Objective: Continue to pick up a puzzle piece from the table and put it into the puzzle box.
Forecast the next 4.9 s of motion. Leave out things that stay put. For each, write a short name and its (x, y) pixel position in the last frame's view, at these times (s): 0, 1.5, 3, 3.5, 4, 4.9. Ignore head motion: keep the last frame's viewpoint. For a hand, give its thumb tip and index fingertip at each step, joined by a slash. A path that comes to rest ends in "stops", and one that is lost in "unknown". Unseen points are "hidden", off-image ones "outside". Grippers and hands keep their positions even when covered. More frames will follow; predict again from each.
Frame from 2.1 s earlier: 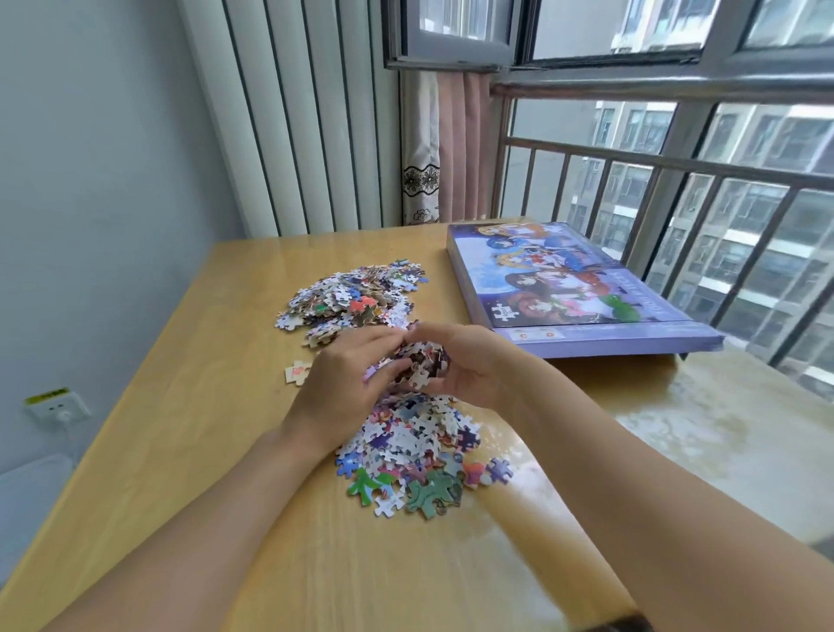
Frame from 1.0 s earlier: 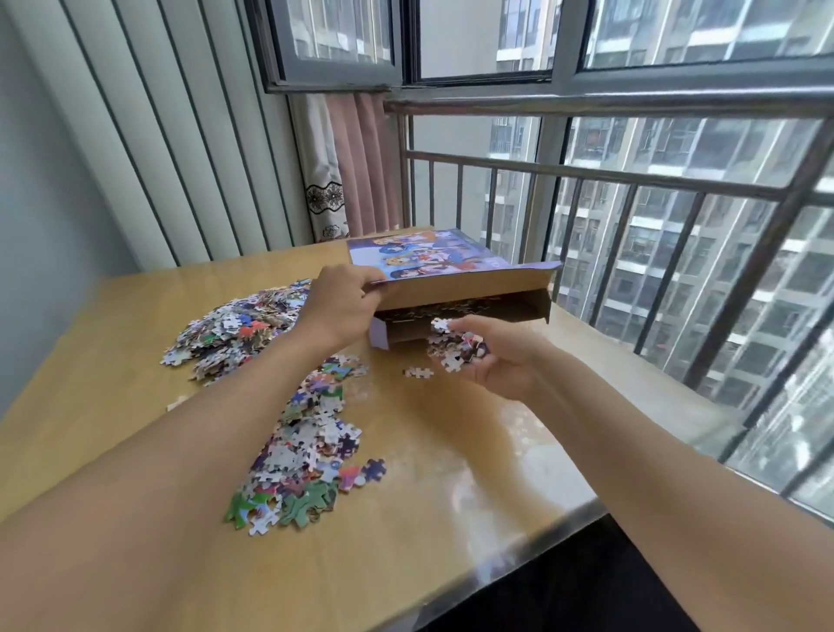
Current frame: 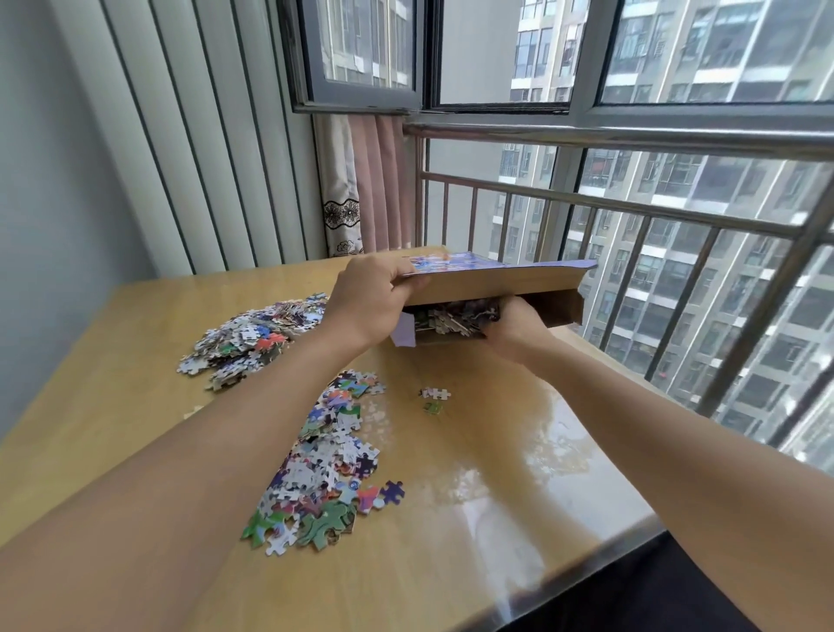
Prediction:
purple puzzle box: (476, 281) (479, 290) (431, 312) stops
pile of loose puzzle pieces: (319, 417) (319, 417) (292, 423) (294, 417) (286, 417) (294, 433)
left hand: (423, 272)/(416, 290) (422, 278)/(416, 290) (262, 390)/(251, 378) (267, 413)/(252, 380) (297, 488)/(273, 385) (296, 449)/(269, 395)
right hand: (486, 323)/(487, 315) (505, 387)/(519, 391) (330, 436)/(371, 430) (270, 451)/(326, 384) (272, 473)/(315, 403) (276, 436)/(290, 404)

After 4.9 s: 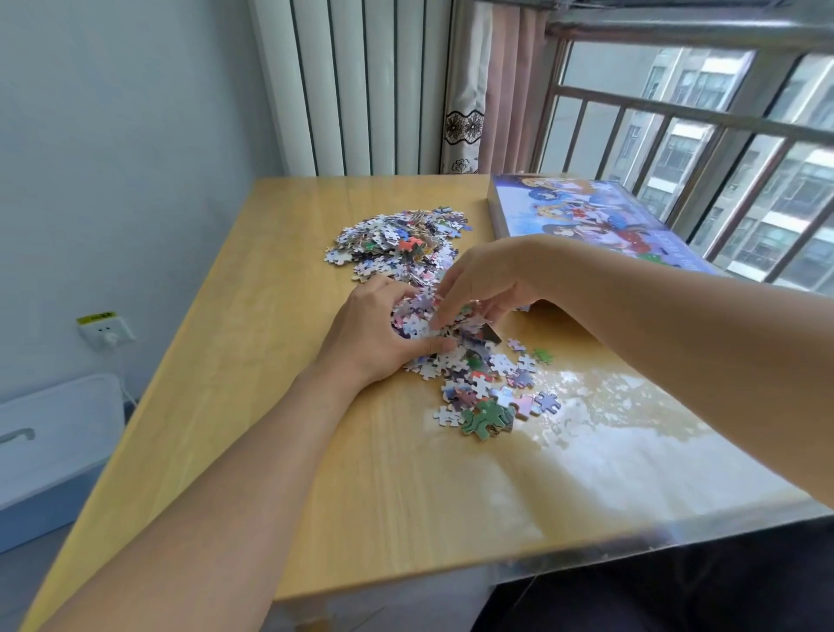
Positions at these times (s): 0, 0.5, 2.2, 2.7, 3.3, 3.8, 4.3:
purple puzzle box: (584, 222) (584, 222) (584, 222) (584, 222) (584, 222) (626, 229) (651, 212)
handful of puzzle pieces: (437, 317) (448, 320) (441, 316) (463, 309) (538, 335) (625, 332) (648, 271)
left hand: (460, 342)/(421, 290) (470, 350)/(434, 266) (474, 351)/(427, 244) (405, 257)/(410, 254) (457, 284)/(466, 261) (577, 241)/(555, 259) (619, 210)/(589, 233)
right hand: (434, 328)/(437, 304) (414, 332)/(422, 313) unknown

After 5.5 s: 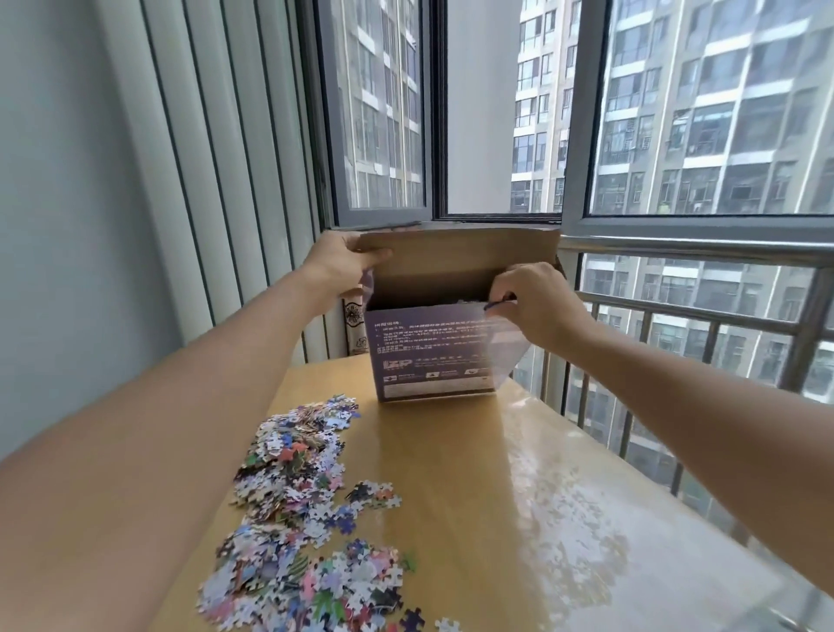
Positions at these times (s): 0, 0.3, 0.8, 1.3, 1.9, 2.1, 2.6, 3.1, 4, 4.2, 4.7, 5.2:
purple puzzle box: (450, 317) (456, 317) (475, 363) (468, 415) stops
handful of puzzle pieces: hidden hidden hidden hidden hidden hidden hidden hidden (283, 464) (296, 461) (306, 498) (333, 472)
pile of loose puzzle pieces: (300, 528) (300, 528) (300, 528) (300, 528) (308, 542) (306, 522) (293, 511) (312, 511) stops
left hand: (388, 250)/(386, 247) (383, 223)/(383, 225) (412, 353)/(413, 359) (409, 507)/(412, 471) outside/(340, 517) (310, 574)/(294, 499) (283, 534)/(263, 495) (254, 510)/(244, 478) (252, 506)/(244, 477) (261, 502)/(243, 471) (287, 517)/(289, 488) (291, 522)/(282, 488)
right hand: (490, 306)/(492, 304) (490, 279)/(491, 280) (517, 402)/(512, 399) outside/(434, 599) (332, 628)/(387, 543) (284, 582)/(339, 518) (270, 576)/(314, 488) (244, 465)/(301, 420) (281, 472)/(292, 466) (287, 486)/(295, 464) (294, 534)/(301, 498) (303, 507)/(314, 486)

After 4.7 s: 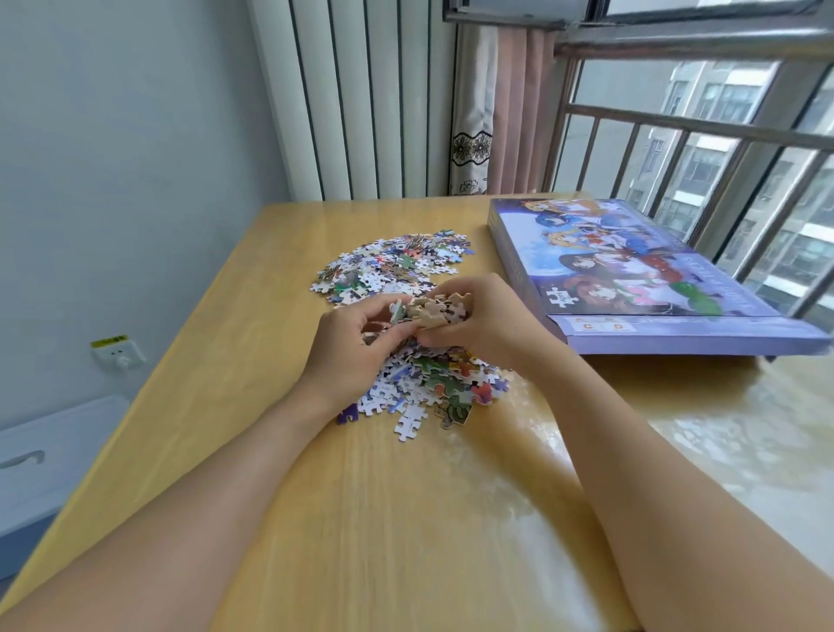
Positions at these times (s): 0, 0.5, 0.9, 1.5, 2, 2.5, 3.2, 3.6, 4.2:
purple puzzle box: (615, 271) (615, 271) (615, 271) (664, 229) (686, 204) (694, 189) (685, 145) (678, 231) (610, 263)
handful of puzzle pieces: (431, 310) (472, 283) (594, 389) (701, 272) (699, 239) (686, 225) hidden hidden hidden
left hand: (411, 325)/(412, 297) (417, 330)/(407, 294) (530, 359)/(537, 285) (634, 207)/(630, 195) (651, 172)/(629, 196) (654, 153)/(641, 172) (661, 42)/(658, 36) (601, 185)/(611, 184) (380, 271)/(359, 252)
right hand: (418, 343)/(424, 310) (436, 313)/(447, 295) (580, 416)/(569, 406) (671, 262)/(669, 271) (673, 222)/(684, 232) (709, 228)/(693, 221) (768, 138)/(744, 164) (655, 223)/(642, 220) (445, 265)/(457, 242)

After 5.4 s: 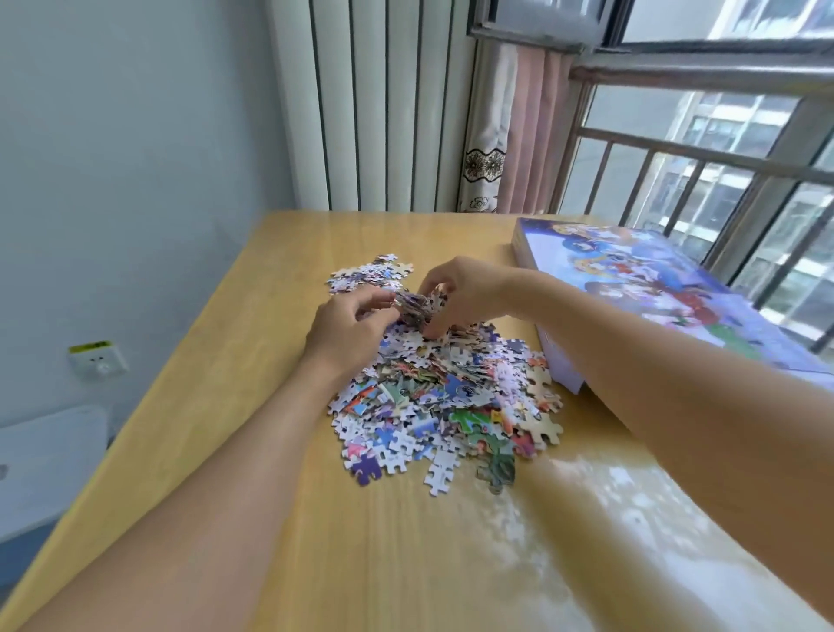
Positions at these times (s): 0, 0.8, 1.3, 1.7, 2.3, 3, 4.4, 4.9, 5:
purple puzzle box: (639, 287) (639, 287) (639, 287) (639, 287) (639, 287) (665, 302) (678, 280) (672, 285) (677, 278)
handful of puzzle pieces: (420, 308) (469, 318) (473, 305) (475, 313) (492, 308) (678, 448) (714, 333) (694, 328) (695, 325)
left hand: (396, 308)/(399, 296) (406, 319)/(413, 303) (420, 318)/(421, 297) (452, 321)/(454, 314) (439, 303)/(447, 306) (617, 388)/(635, 351) (673, 257)/(678, 245) (677, 262)/(684, 251) (677, 252)/(684, 245)
right hand: (420, 330)/(418, 296) (457, 348)/(467, 283) (455, 329)/(467, 306) (461, 340)/(475, 328) (470, 334)/(498, 333) (666, 474)/(654, 450) (743, 345)/(728, 322) (735, 353)/(718, 306) (747, 360)/(722, 312)

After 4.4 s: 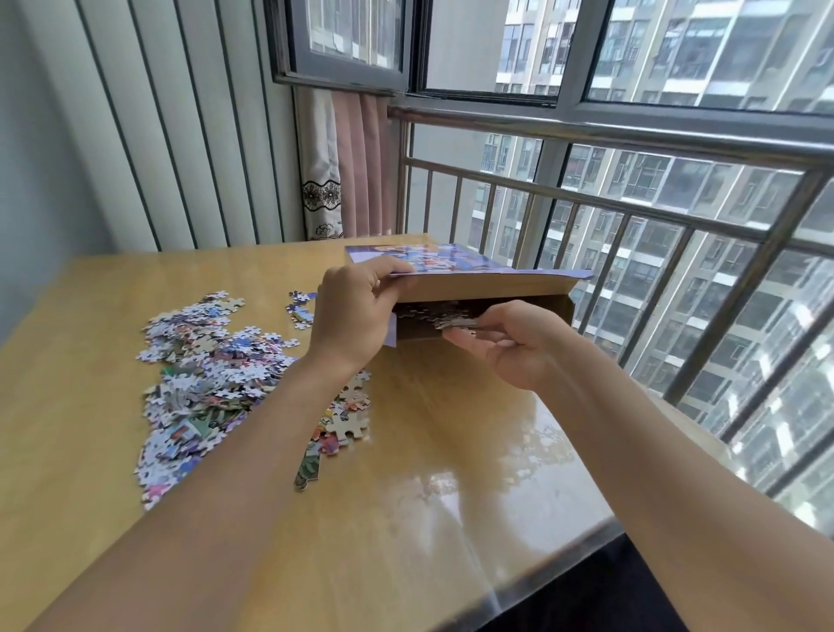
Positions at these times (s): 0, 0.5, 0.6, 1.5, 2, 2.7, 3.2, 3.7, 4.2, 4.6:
purple puzzle box: (456, 284) (457, 288) (459, 283) (458, 198) (473, 256) (430, 280) stops
pile of loose puzzle pieces: (228, 388) (228, 388) (228, 388) (228, 388) (228, 388) (228, 388) (228, 388) (147, 381) (132, 394) (160, 416)
left hand: (407, 274)/(411, 265) (411, 277)/(416, 268) (408, 270)/(413, 264) (369, 207)/(348, 164) (390, 239)/(385, 236) (369, 332)/(368, 330) (170, 340)/(153, 323) (149, 339)/(143, 322) (139, 337)/(118, 321) (215, 351)/(228, 348)
right hand: (471, 329)/(470, 313) (478, 335)/(468, 302) (487, 339)/(474, 306) (505, 194)/(500, 189) (492, 283)/(484, 272) (409, 315)/(389, 315) (268, 293)/(305, 284) (189, 277)/(210, 287) (156, 349)/(158, 344) (216, 356)/(229, 322)

